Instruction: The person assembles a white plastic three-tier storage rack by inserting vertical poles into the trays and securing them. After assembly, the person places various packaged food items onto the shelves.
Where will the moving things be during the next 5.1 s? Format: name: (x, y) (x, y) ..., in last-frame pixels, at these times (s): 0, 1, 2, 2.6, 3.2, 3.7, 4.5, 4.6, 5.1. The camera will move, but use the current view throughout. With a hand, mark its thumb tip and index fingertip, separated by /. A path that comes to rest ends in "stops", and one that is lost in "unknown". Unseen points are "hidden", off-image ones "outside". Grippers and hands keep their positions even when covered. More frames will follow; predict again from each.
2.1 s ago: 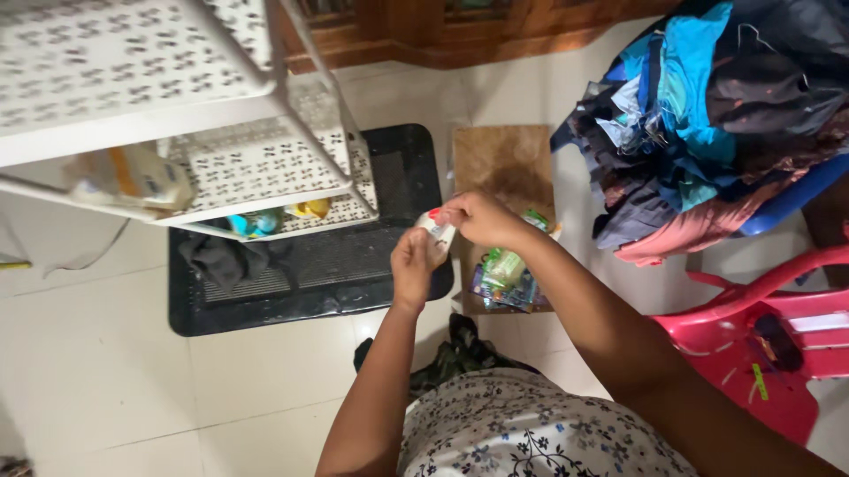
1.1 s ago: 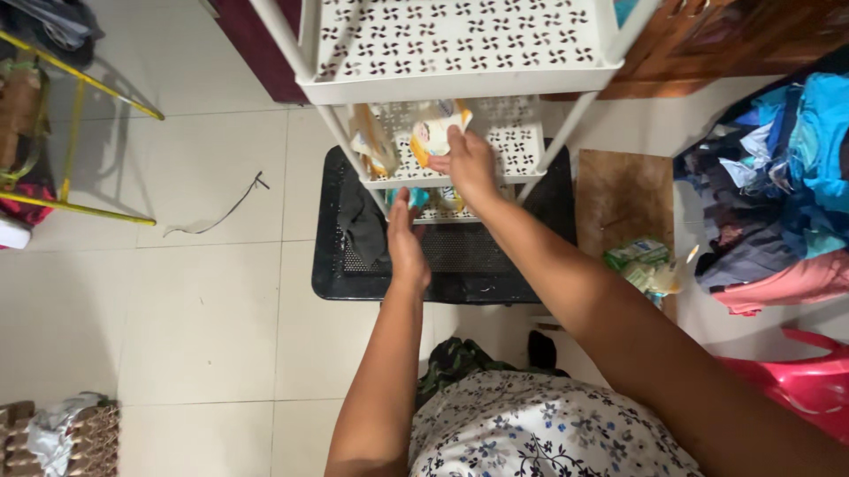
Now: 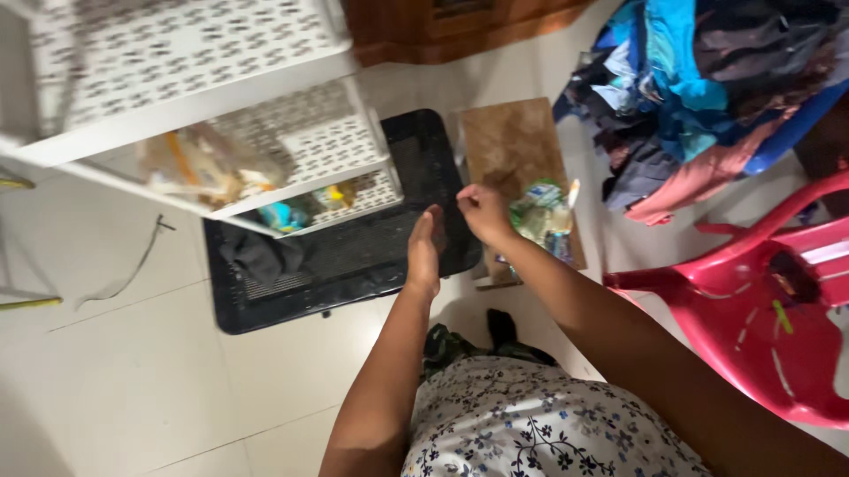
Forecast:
white and yellow Cussons refill pouch: (572, 196) (572, 192) (381, 160) (310, 190) (305, 125) (311, 135) stops
left hand: (427, 216)/(437, 207) (520, 213)/(526, 212) (401, 214)/(366, 174) (272, 190)/(296, 180) (286, 193)/(300, 182) (323, 208)/(329, 197) (487, 243)/(489, 237) (495, 243)/(499, 236) (500, 224)/(508, 225)
right hand: (461, 198)/(459, 196) (583, 195)/(585, 194) (393, 164)/(405, 168) (323, 191)/(326, 198) (315, 134)/(320, 145) (339, 162)/(348, 145) (554, 216)/(552, 214) (556, 223)/(554, 221) (539, 228)/(552, 218)

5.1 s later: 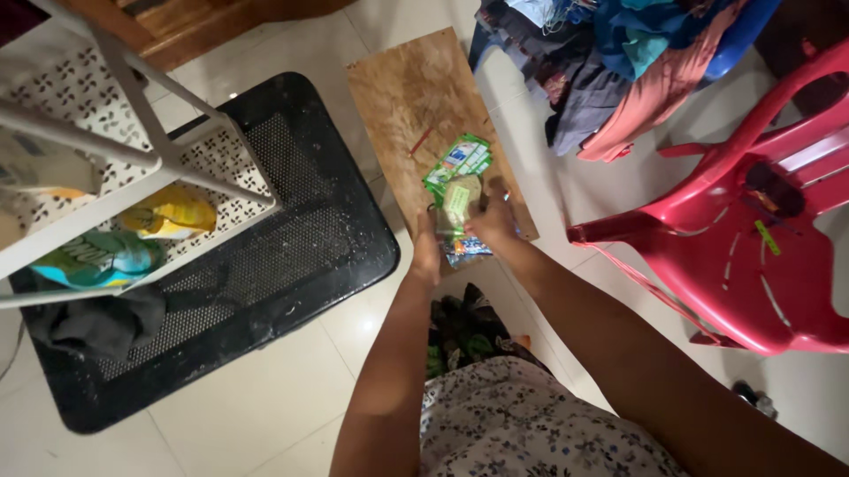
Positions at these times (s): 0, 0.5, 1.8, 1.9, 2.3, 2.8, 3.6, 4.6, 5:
clear bag of pale green contents: (460, 200) (474, 198) outside outside outside outside stops
purple Molto sachet strip: (437, 239) (437, 239) (437, 239) (437, 239) (437, 239) (437, 239) (437, 239) (437, 239) (449, 253)
left hand: (419, 212)/(435, 208) (442, 218)/(456, 211) outside outside outside outside (428, 273)/(443, 268) (444, 253)/(443, 239) (444, 263)/(443, 250)
right hand: (469, 208)/(485, 191) (482, 209)/(496, 194) outside outside outside outside (534, 225)/(532, 219) (484, 235)/(508, 224) (493, 241)/(508, 229)

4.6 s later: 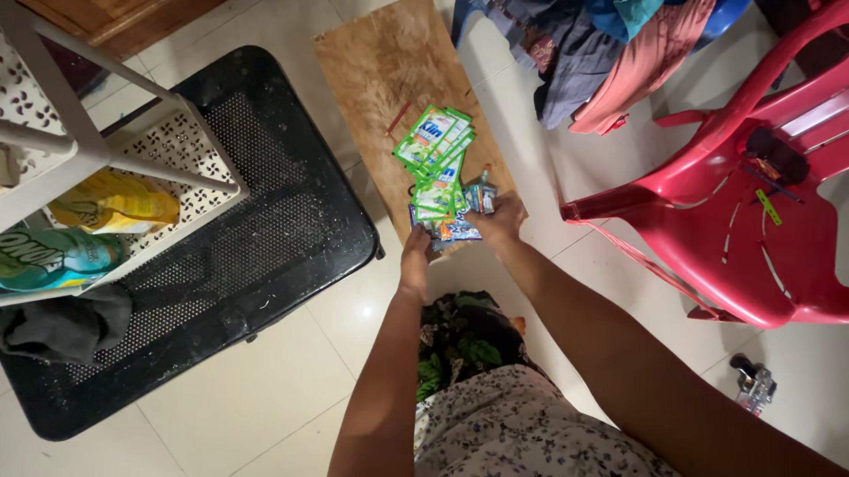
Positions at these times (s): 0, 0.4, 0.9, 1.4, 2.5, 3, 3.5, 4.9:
blue Molto sachet strip: (464, 220) (471, 224) (479, 236) (483, 241) (120, 359) outside outside outside
purple Molto sachet strip: (424, 225) (432, 236) (439, 255) (424, 282) outside outside outside outside
left hand: (426, 235)/(426, 221) (427, 245)/(427, 233) (414, 261)/(418, 253) (396, 281)/(439, 268) outside outside outside outside
right hand: (467, 215)/(492, 203) (477, 221)/(492, 209) (488, 242)/(488, 224) (503, 250)/(485, 228) (131, 363)/(135, 313) outside outside outside/(34, 239)

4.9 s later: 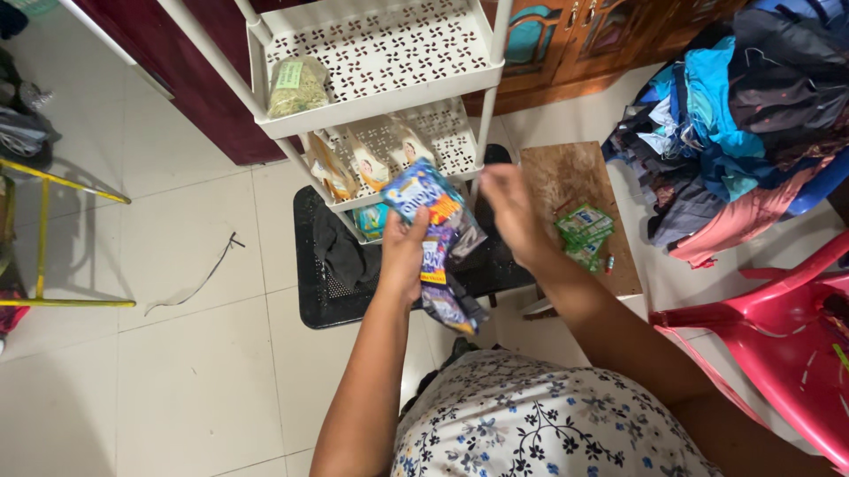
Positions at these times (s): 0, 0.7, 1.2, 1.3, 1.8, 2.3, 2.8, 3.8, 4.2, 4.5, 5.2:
blue Molto sachet strip: (424, 199) (438, 221) (482, 228) (483, 226) (421, 179) (374, 90) (355, 90) stops
purple Molto sachet strip: (439, 272) (427, 269) (451, 285) (447, 283) (397, 254) (337, 232) (347, 223) (465, 198) (479, 191) (474, 166) (433, 189)
left hand: (427, 208)/(424, 196) (422, 219)/(415, 206) (465, 251)/(474, 225) (463, 247)/(474, 220) (406, 203)/(412, 184) (323, 166)/(336, 169) (321, 162)/(333, 170) (442, 186)/(449, 174) (454, 176)/(462, 164) (458, 187)/(463, 184) (404, 174)/(428, 167)
right hand: (494, 179)/(489, 177) (483, 233)/(479, 220) (481, 224)/(471, 195) (482, 221)/(470, 192) (419, 187)/(425, 143) (370, 79)/(391, 58) (364, 104)/(381, 94) (500, 234)/(491, 167) (491, 208)/(481, 180) (485, 180)/(473, 164) (466, 186)/(457, 194)

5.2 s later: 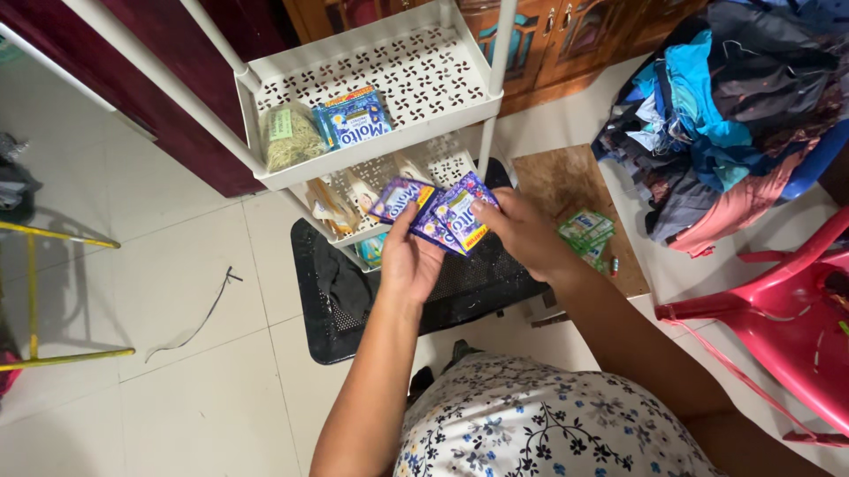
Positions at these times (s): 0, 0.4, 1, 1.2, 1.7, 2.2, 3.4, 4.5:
purple Molto sachet strip: (440, 212) (461, 234) (445, 208) (440, 198) (435, 173) (418, 102) (443, 95) (443, 95)
left hand: (410, 200)/(433, 191) (451, 240)/(459, 205) (427, 235)/(424, 189) (437, 212)/(428, 191) (435, 188)/(427, 178) (423, 193)/(388, 144) (599, 232)/(600, 221) (579, 260)/(564, 264)
right hand: (475, 207)/(466, 215) (471, 236)/(470, 242) (461, 207)/(457, 188) (453, 206)/(451, 173) (446, 174)/(455, 138) (420, 70)/(409, 68) (657, 196)/(654, 193) (598, 224)/(617, 241)

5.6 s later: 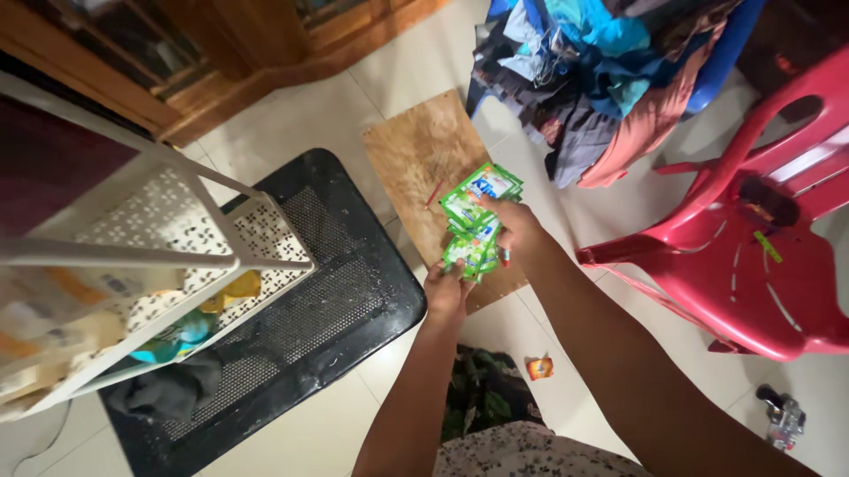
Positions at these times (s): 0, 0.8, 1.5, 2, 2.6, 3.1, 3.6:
bunch of green So Klin sachets: (478, 212) (347, 311) outside outside outside outside outside
left hand: (461, 262)/(455, 258) (277, 364)/(271, 366) outside outside/(55, 468) outside/(79, 469) outside outside/(2, 456)
right hand: (482, 197)/(478, 197) (404, 270)/(384, 241) outside/(108, 445) outside outside/(91, 410) outside/(37, 442) (202, 392)/(162, 392)

